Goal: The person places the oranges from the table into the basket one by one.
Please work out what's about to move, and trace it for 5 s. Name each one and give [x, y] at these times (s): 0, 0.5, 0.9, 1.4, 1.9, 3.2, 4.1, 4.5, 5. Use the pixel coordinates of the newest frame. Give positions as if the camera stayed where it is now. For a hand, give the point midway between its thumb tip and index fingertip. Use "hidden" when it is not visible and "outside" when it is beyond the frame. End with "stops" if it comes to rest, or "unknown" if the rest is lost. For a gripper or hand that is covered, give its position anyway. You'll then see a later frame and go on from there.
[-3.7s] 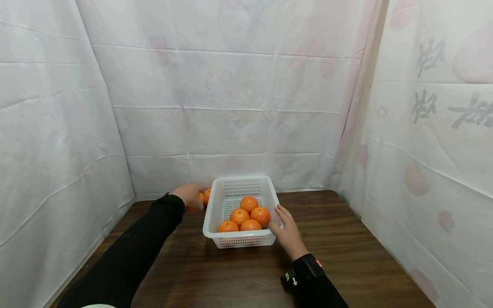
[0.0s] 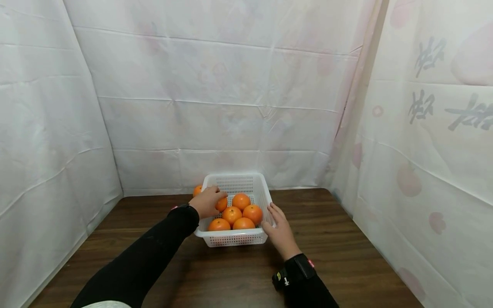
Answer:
left hand: [221, 206] [222, 207] [223, 207] [224, 208] [223, 208] [224, 209] [224, 210] [222, 203] [192, 185]

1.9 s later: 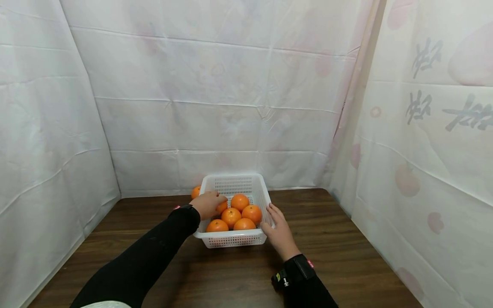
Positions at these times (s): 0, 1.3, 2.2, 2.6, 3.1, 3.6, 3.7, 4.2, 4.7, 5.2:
left hand: [222, 209] [222, 209] [223, 210] [220, 203] [191, 185] [203, 193] stops

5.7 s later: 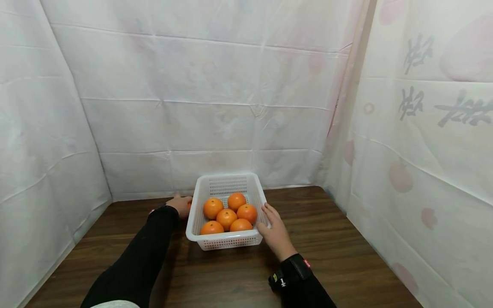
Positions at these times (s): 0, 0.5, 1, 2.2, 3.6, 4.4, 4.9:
orange: [188, 206] [186, 212] [183, 220] [181, 227] [182, 227] [181, 227] [181, 212]
left hand: [194, 204] [192, 213] [193, 217] [194, 225] [194, 225] [196, 224] [188, 217]

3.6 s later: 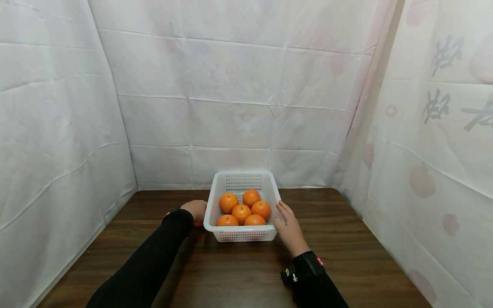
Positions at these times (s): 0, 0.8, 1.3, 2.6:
orange: [198, 219] [198, 219] [198, 204] hidden

